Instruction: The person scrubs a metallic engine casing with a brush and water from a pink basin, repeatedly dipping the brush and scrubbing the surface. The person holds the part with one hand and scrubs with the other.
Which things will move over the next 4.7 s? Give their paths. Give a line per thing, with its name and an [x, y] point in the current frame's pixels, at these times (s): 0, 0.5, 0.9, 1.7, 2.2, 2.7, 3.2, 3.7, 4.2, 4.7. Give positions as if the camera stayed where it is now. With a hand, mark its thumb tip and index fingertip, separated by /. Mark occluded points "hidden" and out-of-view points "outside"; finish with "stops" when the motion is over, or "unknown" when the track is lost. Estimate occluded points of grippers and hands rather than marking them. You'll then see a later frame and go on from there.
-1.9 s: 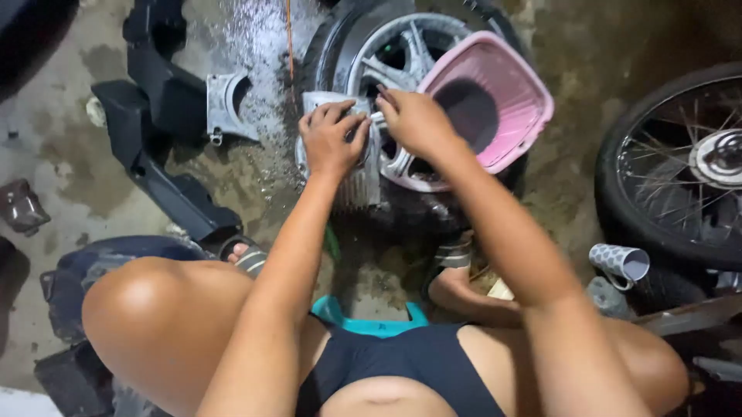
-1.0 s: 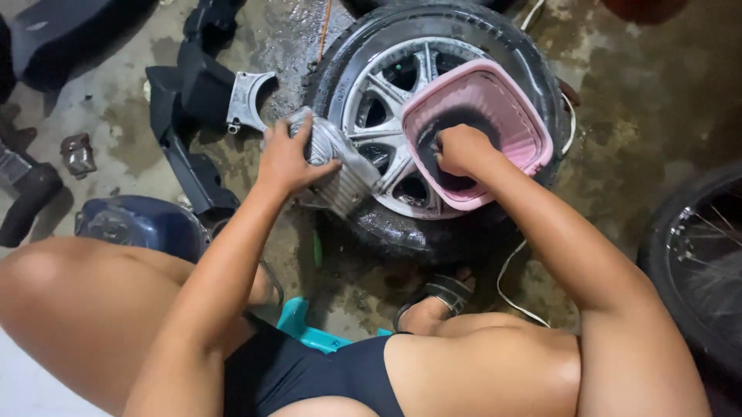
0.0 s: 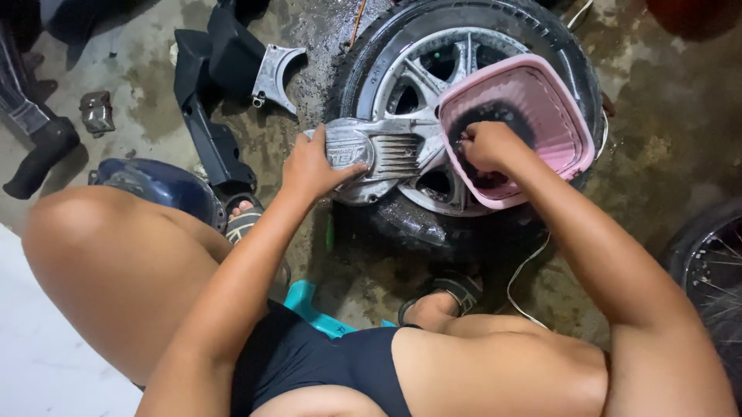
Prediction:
small reddish scrubbing pad: [464, 138] [400, 147] [373, 127] [383, 154] [383, 149] [371, 131] [375, 141] [381, 150] [379, 147] [379, 142]
left hand: [366, 166]/[320, 125] [370, 173]/[351, 125] [368, 191]/[363, 124] stops
right hand: [462, 143]/[465, 142] [395, 162]/[395, 148] [371, 137]/[379, 134] [377, 163]/[390, 167] [375, 156]/[390, 165] [374, 141]/[386, 145] [376, 145]/[368, 141] [383, 174]/[374, 154] [361, 188]/[372, 146] [346, 207]/[371, 137]

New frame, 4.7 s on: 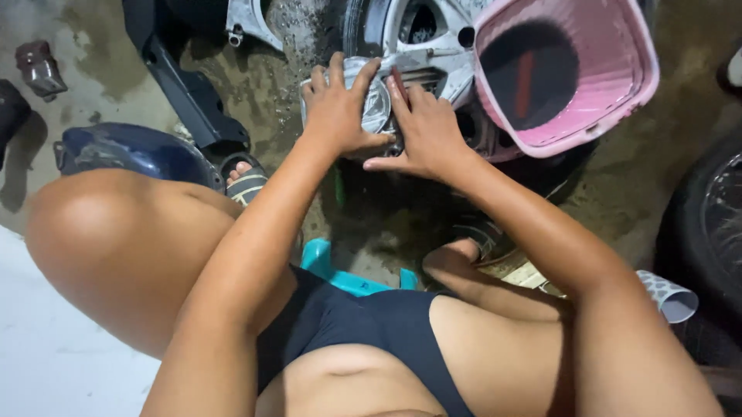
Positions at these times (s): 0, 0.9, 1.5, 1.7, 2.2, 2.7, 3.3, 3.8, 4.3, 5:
small reddish scrubbing pad: [399, 83] [402, 86] [404, 94] [398, 81] [398, 83] [402, 109] [404, 129] [394, 142] [387, 150] [404, 128]
left hand: [387, 138]/[377, 59] [384, 155]/[375, 57] [385, 155]/[374, 56] [384, 156]/[374, 57] [384, 158]/[375, 59] [383, 154]/[375, 57] stops
right hand: [366, 166]/[389, 77] [411, 137]/[392, 80] [416, 122]/[393, 87] [410, 115]/[389, 77] [400, 119]/[386, 75] [411, 170]/[395, 104] [404, 158]/[395, 95] [392, 174]/[389, 117] [390, 160]/[394, 159] [417, 140]/[396, 100]

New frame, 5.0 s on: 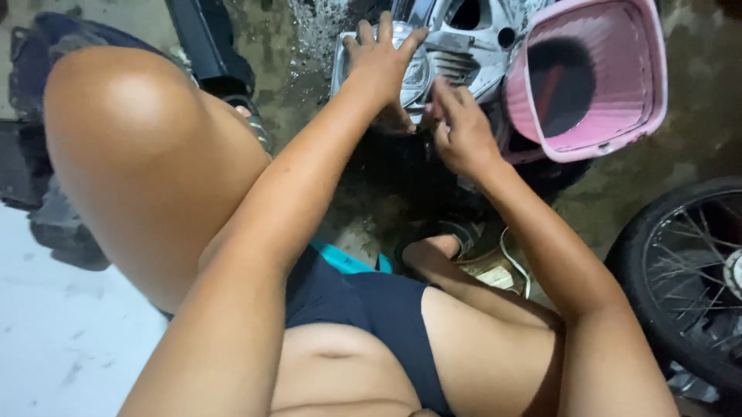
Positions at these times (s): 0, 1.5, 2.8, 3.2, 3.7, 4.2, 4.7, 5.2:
small reddish scrubbing pad: [436, 107] [454, 104] [435, 111] [456, 97] [434, 111] [432, 118] [450, 110] [441, 73]
right hand: [445, 122]/[437, 77] [450, 104]/[447, 77] [436, 103]/[434, 94] [451, 92]/[446, 71] [429, 111]/[432, 84] [428, 117]/[432, 88] [463, 122]/[452, 76] [436, 78]/[441, 91]

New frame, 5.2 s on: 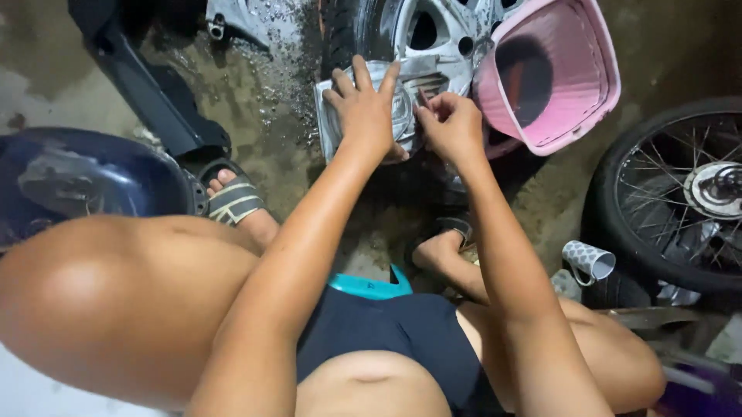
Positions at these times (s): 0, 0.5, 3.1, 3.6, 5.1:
silver finned engine casing: [401, 104] [400, 107] hidden [390, 119] [401, 112]
small reddish scrubbing pad: [423, 104] [419, 141] [413, 144] [414, 132] [444, 142]
right hand: [419, 109]/[427, 121] [415, 122]/[425, 131] [413, 113]/[426, 123] [413, 110]/[440, 109] [442, 132]/[451, 135]

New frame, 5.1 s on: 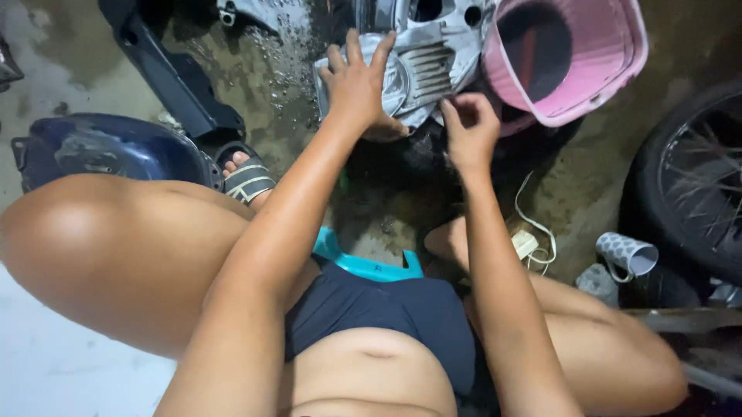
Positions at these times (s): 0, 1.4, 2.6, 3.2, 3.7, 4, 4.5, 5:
silver finned engine casing: [401, 81] [406, 114] stops
small reddish scrubbing pad: [448, 111] [459, 173] [421, 155] [401, 151] [409, 150] [414, 149] [410, 152] [421, 146]
left hand: [407, 131]/[392, 31] [388, 156]/[398, 80] [390, 156]/[401, 86] stops
right hand: [445, 101]/[455, 104] [454, 180]/[453, 168] [413, 157]/[415, 146] [408, 157]/[399, 151] [411, 159]/[402, 143] [412, 156]/[402, 147] [414, 162]/[405, 146] [420, 149]/[413, 141]

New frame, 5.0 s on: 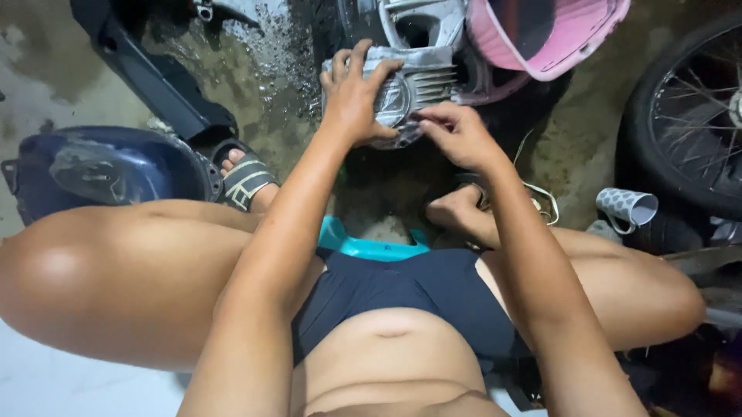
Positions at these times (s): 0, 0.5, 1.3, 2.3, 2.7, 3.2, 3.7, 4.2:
silver finned engine casing: [399, 93] [396, 89] [405, 90] [401, 94] [399, 94] [401, 93] [413, 96] [404, 96]
small reddish scrubbing pad: [420, 119] [406, 128] [414, 123] [407, 128] [432, 127] [472, 141] [476, 152] hidden
left hand: [394, 133]/[397, 60] [396, 130]/[397, 61] [394, 132]/[400, 61] [389, 135]/[401, 66] [395, 134]/[402, 61] [395, 133]/[404, 58] [408, 107]/[406, 49] [412, 86]/[352, 36]
right hand: [419, 122]/[411, 116] [407, 137]/[398, 123] [405, 120]/[410, 108] [431, 141]/[411, 138] [454, 140]/[427, 124] [479, 161]/[464, 137] [488, 169]/[479, 155] outside

